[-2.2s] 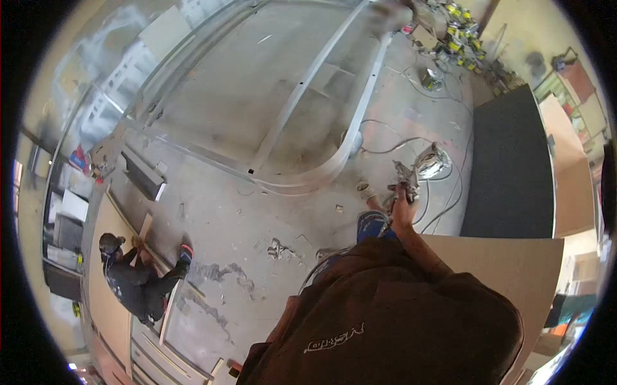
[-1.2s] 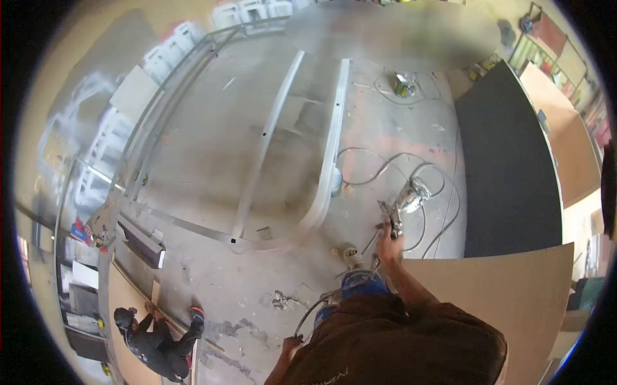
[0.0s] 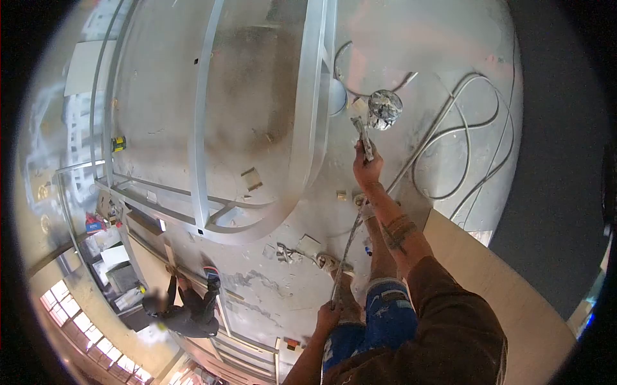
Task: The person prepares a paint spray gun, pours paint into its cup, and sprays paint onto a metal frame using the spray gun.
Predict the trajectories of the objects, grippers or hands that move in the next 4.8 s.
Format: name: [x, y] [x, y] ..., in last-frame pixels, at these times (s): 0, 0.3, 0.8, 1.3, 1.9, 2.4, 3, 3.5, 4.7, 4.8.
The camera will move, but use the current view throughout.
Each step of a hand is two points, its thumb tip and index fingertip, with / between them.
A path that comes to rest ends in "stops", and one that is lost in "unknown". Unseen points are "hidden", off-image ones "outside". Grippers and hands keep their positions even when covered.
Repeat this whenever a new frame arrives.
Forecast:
paint spray gun with metal cup: [369, 127] [359, 133] [376, 129] [364, 138] [374, 110] [345, 166] [332, 225] [296, 251] [314, 264] [308, 266]
long gray air hose: [424, 149] [422, 148] [420, 146] [422, 144] [421, 147] [408, 174] [396, 199] [379, 207] [359, 220] [355, 224]
round spray gun cup lid: [386, 105] [368, 111] [396, 116] [368, 123] [384, 76] [333, 136] [326, 196] [286, 229] [315, 249] [309, 254]
left hand: [340, 303]/[339, 307] [345, 297]/[342, 300] [351, 281]/[346, 278] [355, 279]/[349, 275] [336, 292]/[333, 290] [330, 307]/[327, 301] [307, 315]/[306, 314] [299, 321]/[301, 317] [294, 321]/[297, 317] [293, 320]/[296, 315]
right hand: [359, 144]/[363, 140] [351, 151]/[355, 144] [364, 144]/[368, 138] [362, 157]/[365, 149] [365, 132]/[370, 125] [346, 189]/[355, 180] [328, 242]/[336, 234] [296, 267]/[303, 261] [308, 277]/[313, 271] [304, 281]/[308, 273]

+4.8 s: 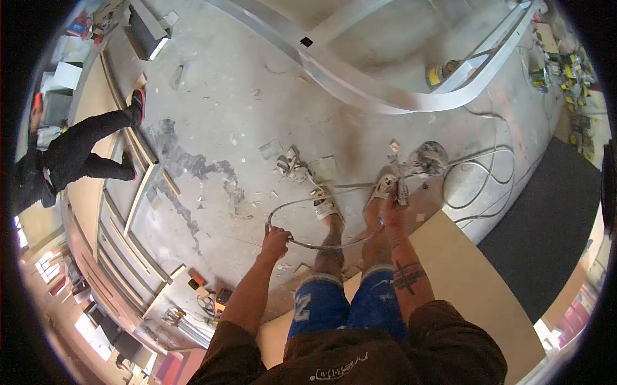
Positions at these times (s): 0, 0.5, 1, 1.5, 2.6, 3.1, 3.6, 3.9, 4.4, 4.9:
paint spray gun with metal cup: [410, 170] [367, 150] [378, 152] [362, 175] [443, 211] [483, 185] [523, 171] [469, 195] [335, 174] [384, 203]
long gray air hose: [463, 162] [446, 164] [448, 163] [454, 160] [479, 163] [492, 165] [479, 170] [488, 168] [459, 156] [457, 155]
round spray gun cup lid: [432, 156] [383, 135] [399, 142] [376, 161] [463, 206] [497, 175] [542, 167] [490, 188] [358, 153] [421, 199]
left hand: [283, 245]/[290, 240] [283, 246]/[289, 240] [287, 243]/[292, 237] [287, 248]/[293, 242] [302, 233]/[304, 232] [345, 233]/[349, 231] [380, 222]/[380, 217] [320, 229]/[322, 224] [234, 230]/[241, 230] [236, 227]/[242, 229]
right hand: [390, 186]/[393, 181] [357, 168]/[360, 159] [363, 163]/[367, 154] [349, 190]/[353, 175] [428, 225]/[428, 220] [471, 198]/[471, 193] [511, 176]/[506, 175] [450, 202]/[449, 201] [317, 192]/[324, 186] [354, 207]/[356, 202]

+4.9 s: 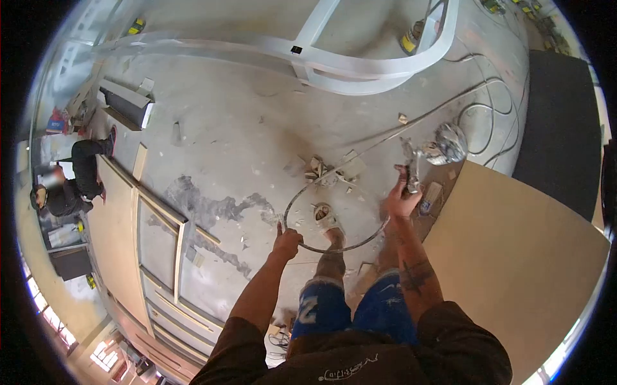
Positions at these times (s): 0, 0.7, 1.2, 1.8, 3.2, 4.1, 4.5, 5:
paint spray gun with metal cup: [424, 158] [355, 147] [390, 157] [388, 143] [476, 93] [597, 175] hidden [592, 260]
long gray air hose: [461, 96] [436, 108] [443, 107] [461, 101] [486, 93] [523, 100] [513, 113] [504, 126]
round spray gun cup lid: [452, 141] [367, 126] [410, 143] [398, 125] [480, 74] hidden hidden hidden
left hand: [293, 245]/[299, 245] [288, 241]/[294, 240] [294, 237]/[299, 236] [317, 241]/[320, 239] [418, 196]/[418, 191] [411, 224]/[406, 216] [399, 236]/[392, 224] [360, 269]/[354, 266]
right hand: [401, 173]/[400, 169] [344, 163]/[347, 158] [374, 169]/[377, 165] [380, 158]/[382, 153] [475, 107]/[473, 105] [592, 183]/[584, 181] unknown

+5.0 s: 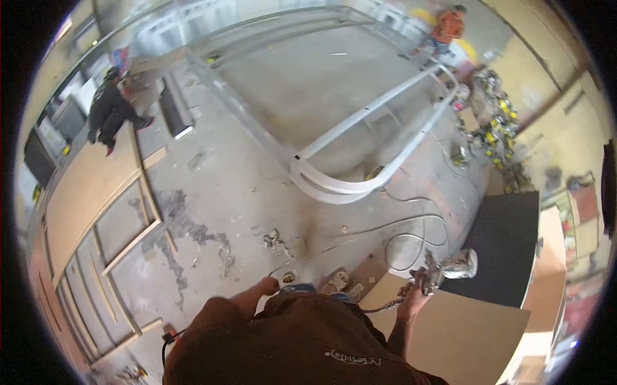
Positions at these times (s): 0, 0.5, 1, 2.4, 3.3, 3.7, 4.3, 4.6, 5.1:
paint spray gun with metal cup: [440, 271] [427, 265] [402, 224] [406, 102] [383, 123] [408, 116] [391, 139] [430, 127] [488, 136]
long gray air hose: [395, 226] [409, 224] [419, 217] [402, 175] [408, 193] [417, 190] [429, 189] [437, 188] [433, 181]
round spray gun cup lid: [471, 264] [456, 254] [416, 203] [409, 89] [384, 114] [413, 108] [385, 127] [431, 115] [496, 135]
left hand: [278, 291]/[274, 289] [279, 291]/[278, 287] [291, 282]/[290, 280] [384, 213]/[378, 217] [388, 218]/[384, 220] [390, 210]/[386, 212] [375, 244]/[370, 245] [384, 235]/[379, 237] [422, 182]/[416, 183]
right hand: [422, 274]/[421, 271] [407, 275]/[404, 278] [394, 239]/[391, 237] [399, 107]/[400, 109] [383, 128]/[382, 131] [404, 120]/[402, 122] [399, 151]/[396, 150] [430, 137]/[427, 138] [485, 137]/[481, 137]

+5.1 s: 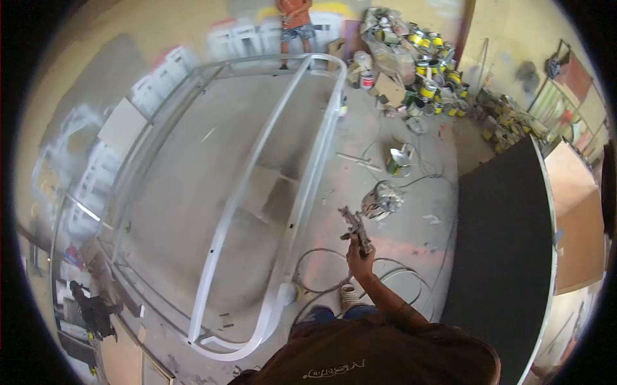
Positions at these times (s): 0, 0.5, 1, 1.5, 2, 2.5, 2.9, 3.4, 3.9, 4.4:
paint spray gun with metal cup: [365, 219] [422, 175] [404, 96] [396, 86] [391, 76] [418, 170] [424, 191] [429, 188] [435, 185] [426, 186]
long gray air hose: [342, 279] [365, 250] [340, 229] [372, 269] [411, 263] [368, 305] stops
round spray gun cup lid: [389, 195] [446, 170] [423, 91] [397, 76] [367, 58] [381, 165] [397, 187] [422, 173] [433, 170] [443, 158]
left hand: [298, 329]/[295, 328] [317, 297]/[313, 298] [352, 266]/[349, 272] [397, 245]/[398, 251] [429, 219]/[426, 223] [437, 168]/[419, 177] [431, 189]/[427, 190] [435, 184]/[433, 185] [437, 183]/[438, 180] [436, 189]/[437, 188]
right hand: [353, 237]/[349, 237] [409, 181]/[405, 181] [399, 104]/[395, 108] [397, 93]/[394, 100] [398, 84]/[392, 91] [432, 176]/[422, 176] [447, 188]/[432, 188] [449, 168]/[439, 157] [454, 168]/[446, 157] [460, 147]/[452, 138]

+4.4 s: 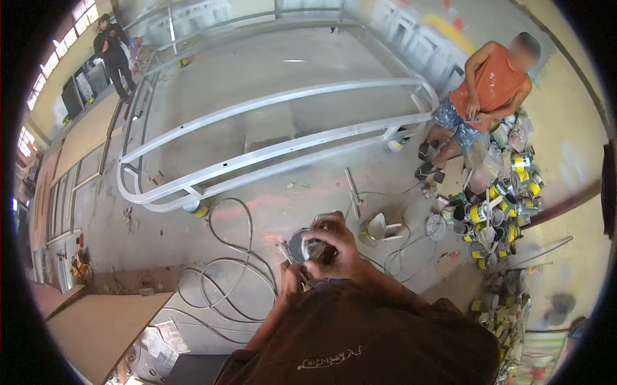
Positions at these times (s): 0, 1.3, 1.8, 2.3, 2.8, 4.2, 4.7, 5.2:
paint spray gun with metal cup: [296, 251] [361, 212] [351, 225] [337, 249] [335, 254] [328, 264] [338, 236] [336, 204]
round spray gun cup lid: [320, 248] hidden [398, 218] [392, 226] stops
open green and yellow paint can: [374, 229] [374, 229] [374, 229] [375, 226] [375, 227] [375, 223] [379, 222] [393, 208]
left hand: [299, 264]/[304, 266] [360, 217]/[361, 218] [347, 225]/[349, 226] [336, 232]/[337, 236] [333, 235]/[335, 239] [328, 254]/[331, 258] [335, 237]/[337, 239] [339, 210]/[339, 210]
right hand: [313, 257]/[310, 234] [429, 140]/[428, 137] [400, 207]/[399, 208] [372, 239]/[372, 236] [370, 239]/[371, 238] [369, 236]/[370, 231] [380, 237]/[378, 233] [407, 227]/[399, 222]

